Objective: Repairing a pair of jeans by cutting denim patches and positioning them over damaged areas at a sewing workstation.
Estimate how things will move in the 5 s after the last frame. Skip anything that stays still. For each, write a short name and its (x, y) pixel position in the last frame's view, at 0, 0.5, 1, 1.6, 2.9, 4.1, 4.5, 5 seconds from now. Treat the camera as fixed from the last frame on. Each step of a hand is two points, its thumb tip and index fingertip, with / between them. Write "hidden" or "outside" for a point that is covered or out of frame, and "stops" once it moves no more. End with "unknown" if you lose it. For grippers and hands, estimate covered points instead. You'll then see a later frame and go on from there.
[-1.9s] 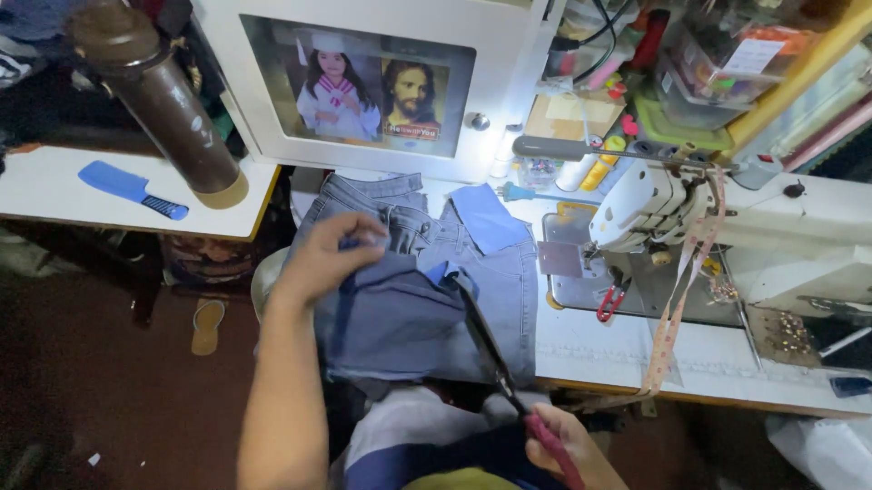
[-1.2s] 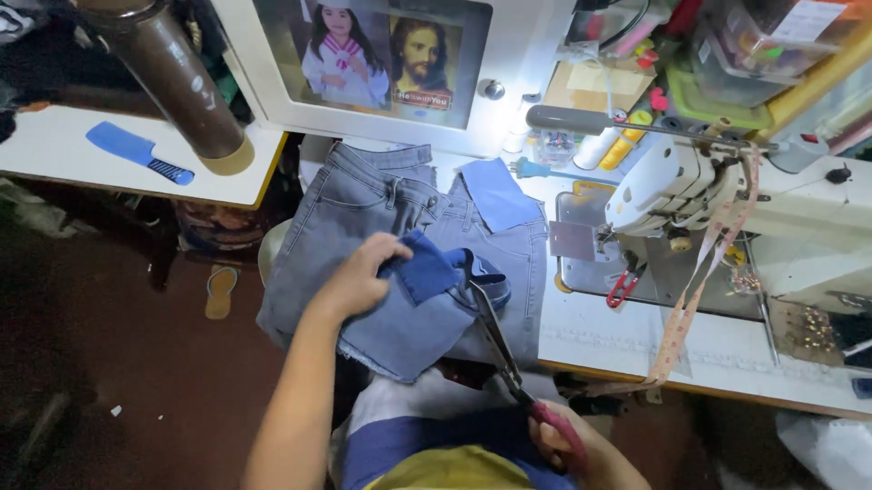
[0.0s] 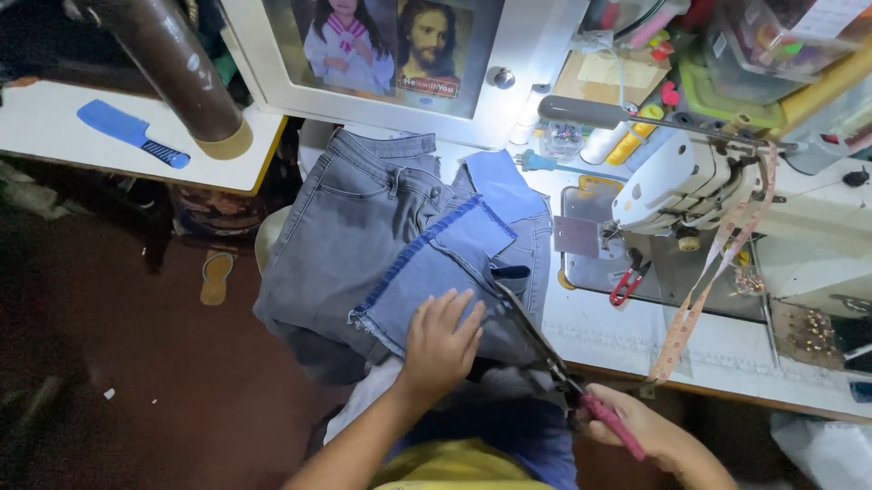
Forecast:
pink-handled fabric scissors: (560, 373) (550, 366) (546, 347) (551, 354) (530, 335) (507, 308) (510, 312) (512, 330)
blue denim piece with frayed edge: (425, 283) (402, 285) (393, 284) (392, 284) (379, 296) (377, 302) (379, 324) (362, 335)
left hand: (479, 327)/(482, 306) (472, 329)/(486, 305) (473, 331)/(487, 305) (473, 333)/(488, 309) (463, 326)/(468, 328) (468, 340)/(469, 344) (430, 268)/(403, 239) (441, 270)/(448, 227)
right hand: (583, 428)/(578, 416) (582, 412)/(580, 407) (575, 395)/(586, 392) (578, 398)/(588, 396) (555, 377)/(567, 376) (527, 350)/(543, 344) (535, 354)/(540, 350) (557, 370)/(549, 370)

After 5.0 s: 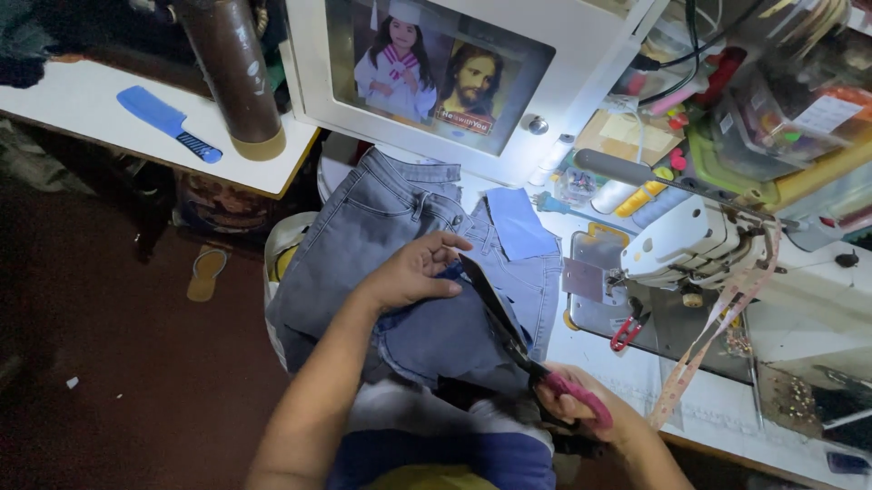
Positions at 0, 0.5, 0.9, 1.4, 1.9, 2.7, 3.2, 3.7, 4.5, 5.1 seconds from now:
pink-handled fabric scissors: (520, 357) (520, 362) (519, 360) (557, 375) (533, 409) hidden hidden (527, 448) (552, 432) (567, 423)
blue denim piece with frayed edge: (439, 333) (458, 336) (459, 352) (567, 330) (533, 345) (576, 299) (576, 299) (576, 299) (576, 299) (494, 282)
rectangular blue denim patch: (519, 223) (519, 223) (519, 223) (519, 223) (519, 223) (526, 223) (523, 201) (461, 313) (368, 252) (379, 260)
left hand: (459, 291)/(470, 250) (464, 289)/(473, 254) (466, 290)/(475, 251) (443, 317)/(447, 288) (437, 289)/(444, 273) (491, 211)/(491, 198) (510, 173)/(517, 165) (483, 274)/(504, 273) (433, 247)/(435, 255) (497, 330)/(517, 303)
right hand: (563, 400)/(550, 400) (546, 415)/(540, 406) (541, 409)/(544, 408) (556, 407)/(562, 435) (528, 458)/(540, 460) unknown

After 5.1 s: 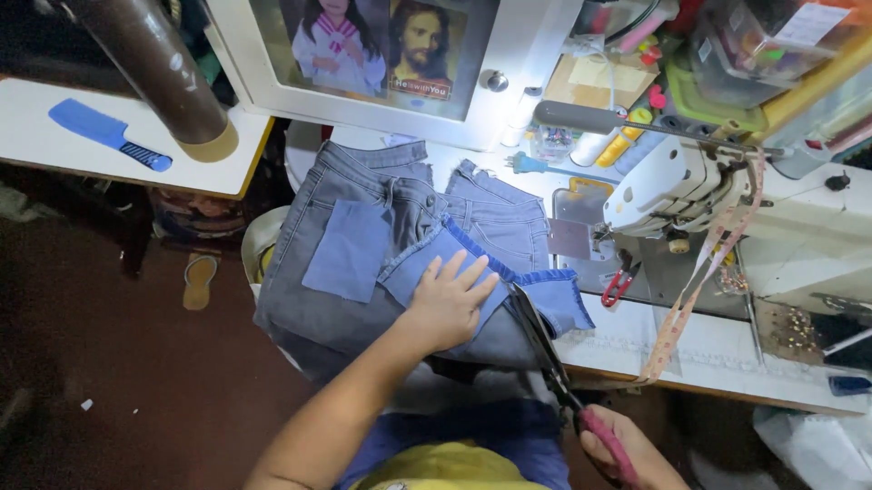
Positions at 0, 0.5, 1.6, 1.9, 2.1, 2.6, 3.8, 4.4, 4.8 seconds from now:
pink-handled fabric scissors: (561, 388) (565, 367) (579, 339) (576, 338) (562, 328) (551, 316) (522, 295) (531, 298) (535, 290)
blue denim piece with frayed edge: (433, 272) (429, 270) (419, 271) (416, 276) (409, 282) (397, 271) (393, 277) (408, 295) (412, 268)
left hand: (478, 307)/(496, 276) (494, 321)/(496, 273) (489, 329)/(497, 293) (492, 327)/(491, 288) (492, 328)/(494, 290) (493, 330)/(494, 294) (491, 328)/(496, 291) (444, 247)/(427, 223) (456, 228)/(454, 189)
right hand: (575, 432)/(593, 440) (585, 408)/(602, 415) (596, 387)/(629, 377) (597, 379)/(620, 374) (584, 366)/(601, 362) (570, 357)/(587, 354) (542, 340)/(566, 336) (547, 342)/(573, 336) (560, 340)/(563, 336)

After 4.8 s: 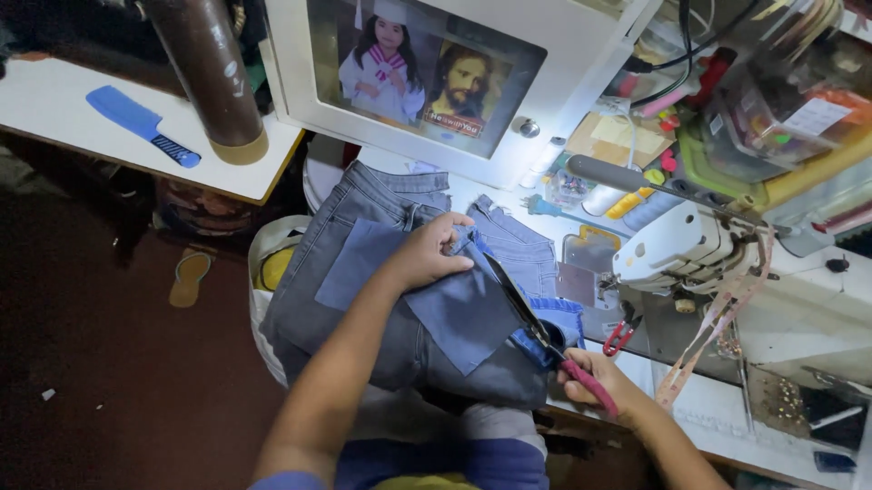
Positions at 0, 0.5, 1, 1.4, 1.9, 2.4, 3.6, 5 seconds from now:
pink-handled fabric scissors: (542, 335) (534, 321) (530, 318) (529, 319) (512, 310) (525, 298) (534, 261) (534, 261)
blue denim piece with frayed edge: (463, 313) (456, 313) (453, 315) (453, 314) (451, 317) (451, 318) (404, 287) hidden
hemmed denim scrap strip: hidden hidden hidden hidden hidden (523, 323) (595, 369) (806, 482)
left hand: (471, 265)/(473, 226) (464, 269)/(474, 230) (465, 272)/(477, 234) (462, 271)/(475, 234) (463, 275)/(475, 238) (463, 275)/(471, 235) (410, 248)/(425, 224) unknown
right hand: (561, 388)/(562, 384) (553, 369)/(559, 363) (547, 364)/(566, 359) (535, 369)/(572, 358) (527, 360)/(536, 351) (529, 352)/(563, 347) (624, 375)/(634, 351) outside/(836, 458)

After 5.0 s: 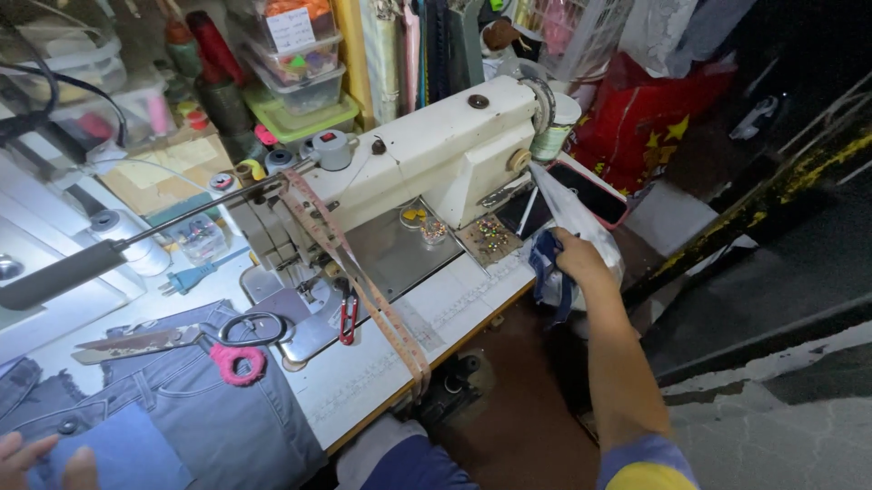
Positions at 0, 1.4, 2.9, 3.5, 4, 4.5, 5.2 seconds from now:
hemmed denim scrap strip: (548, 265) (555, 340) (553, 189) (541, 198) (534, 188) (554, 172) (550, 175)
right hand: (568, 261)/(552, 230) (541, 377)/(578, 319) (553, 186)/(558, 174) (549, 184)/(548, 173) (544, 178)/(546, 176) (544, 179)/(551, 188) (545, 199)/(555, 187)

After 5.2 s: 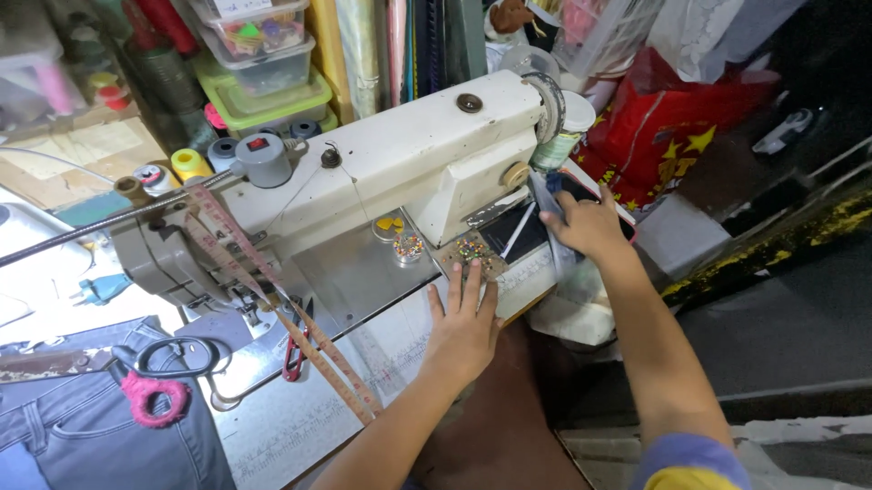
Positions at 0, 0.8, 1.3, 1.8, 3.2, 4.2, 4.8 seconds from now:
blue denim piece with frayed edge: (19, 468) (19, 468) (19, 468) (19, 468) outside outside (117, 461)
hemmed denim scrap strip: (550, 188) (558, 191) (590, 196) hidden hidden hidden hidden
left hand: (499, 319)/(493, 284) (503, 319)/(496, 284) (524, 325)/(518, 283) outside/(364, 463) outside outside outside
right hand: (542, 215)/(555, 200) (551, 212)/(563, 199) (583, 213)/(597, 191) (466, 354)/(457, 330) outside/(17, 450) outside/(8, 464) (27, 431)/(43, 426)

